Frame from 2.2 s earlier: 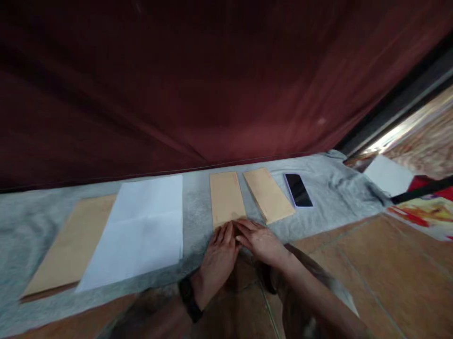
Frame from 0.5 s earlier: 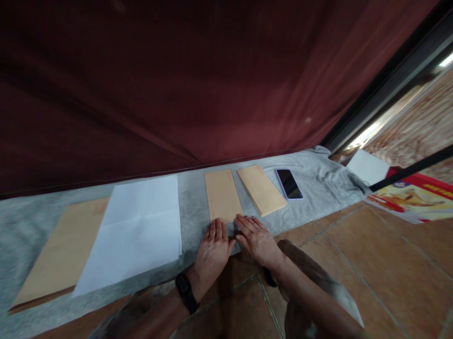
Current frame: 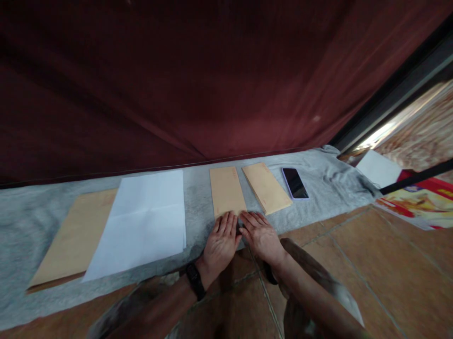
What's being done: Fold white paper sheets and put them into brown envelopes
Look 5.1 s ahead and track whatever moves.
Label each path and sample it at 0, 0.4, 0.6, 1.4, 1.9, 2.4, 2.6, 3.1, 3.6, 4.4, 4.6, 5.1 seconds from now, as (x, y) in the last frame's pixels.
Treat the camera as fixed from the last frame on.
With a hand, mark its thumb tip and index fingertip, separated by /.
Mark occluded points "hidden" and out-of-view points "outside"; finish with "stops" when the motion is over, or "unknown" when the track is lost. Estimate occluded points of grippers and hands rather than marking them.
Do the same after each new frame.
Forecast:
left hand: (239, 236)/(237, 219) (239, 237)/(232, 218) (236, 236)/(233, 218) (233, 232)/(234, 215) (235, 224)/(240, 208) (239, 228)/(239, 211) (240, 229)/(240, 213) (245, 234)/(240, 217) (231, 224)/(232, 206) (235, 227)/(235, 209) (238, 233)/(237, 213) (237, 236)/(233, 214)
right hand: (241, 230)/(238, 217) (245, 226)/(242, 213) (234, 236)/(230, 217) (238, 234)/(238, 214) (240, 228)/(239, 213) (236, 216)/(235, 205) (232, 209)/(232, 200) (231, 217)/(225, 208) (232, 222)/(232, 204) (237, 219)/(233, 205) (237, 219)/(234, 205) (239, 232)/(238, 212)

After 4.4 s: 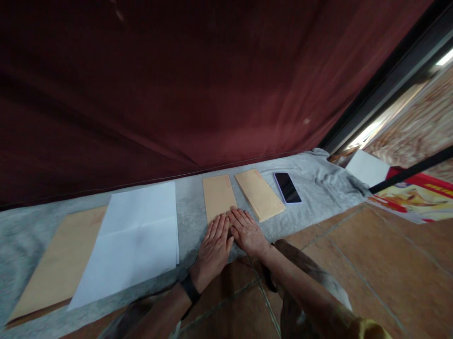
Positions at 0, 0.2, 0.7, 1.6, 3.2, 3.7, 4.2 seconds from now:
left hand: (230, 238)/(230, 218) (234, 243)/(231, 222) (232, 247)/(228, 224) (227, 248)/(224, 227) (212, 221)/(204, 208) (215, 219)/(214, 218) (219, 222)/(214, 217)
right hand: (232, 229)/(228, 215) (232, 229)/(228, 214) (234, 243)/(233, 222) (231, 247)/(230, 227) (235, 214)/(242, 213) (236, 214)/(243, 211) (236, 218)/(239, 217)

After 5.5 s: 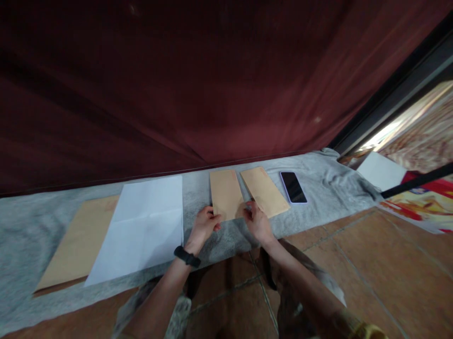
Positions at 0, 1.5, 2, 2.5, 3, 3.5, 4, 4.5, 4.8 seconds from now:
left hand: (224, 216)/(218, 214) (207, 230)/(211, 227) (206, 229)/(209, 234) (227, 252)/(227, 257) (237, 239)/(239, 218) (237, 242)/(234, 218) (238, 242)/(232, 218) (236, 242)/(230, 218) (232, 240)/(228, 218)
right hand: (246, 212)/(245, 206) (234, 232)/(235, 214) (235, 229)/(234, 214) (235, 229)/(234, 213) (239, 229)/(235, 215) (241, 232)/(241, 215) (243, 229)/(244, 215) (243, 223)/(242, 211) (233, 233)/(231, 219)

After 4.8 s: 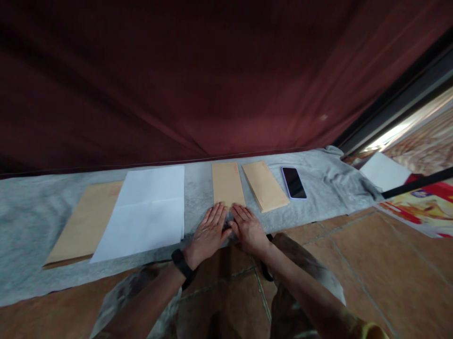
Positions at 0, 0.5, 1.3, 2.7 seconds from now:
brown envelope: (229, 186) (228, 185) (231, 182) (264, 182)
left hand: (230, 229)/(228, 208) (224, 224)/(222, 208) (228, 204)/(223, 197) (265, 201)/(255, 189)
right hand: (232, 222)/(230, 209) (243, 212)/(242, 203) (255, 198)/(257, 196) (288, 198)/(283, 198)

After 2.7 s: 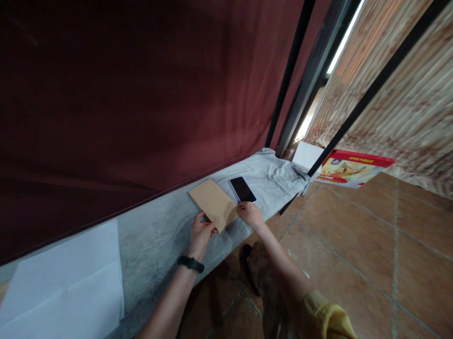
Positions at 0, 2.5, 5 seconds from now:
white paper sheet: (65, 287) (65, 287) (40, 316)

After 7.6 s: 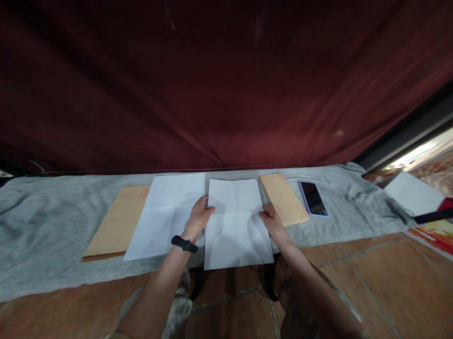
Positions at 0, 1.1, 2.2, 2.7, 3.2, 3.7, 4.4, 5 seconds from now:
white paper sheet: (236, 219) (236, 221) (238, 196) (238, 197) (253, 182) (245, 210) (237, 211) (234, 208)
left hand: (216, 209)/(212, 199) (218, 218)/(217, 204) (208, 203)/(206, 191) (216, 223)/(220, 213) (221, 198)/(215, 202) (226, 206)/(225, 200) (219, 210)/(218, 204) (215, 209)/(210, 201)
right hand: (258, 213)/(259, 208) (256, 217)/(257, 206) (261, 210)/(259, 215) (264, 208)/(263, 211) (283, 197)/(280, 196) (270, 198)/(269, 199) (258, 208)/(258, 204) (264, 212)/(264, 196)

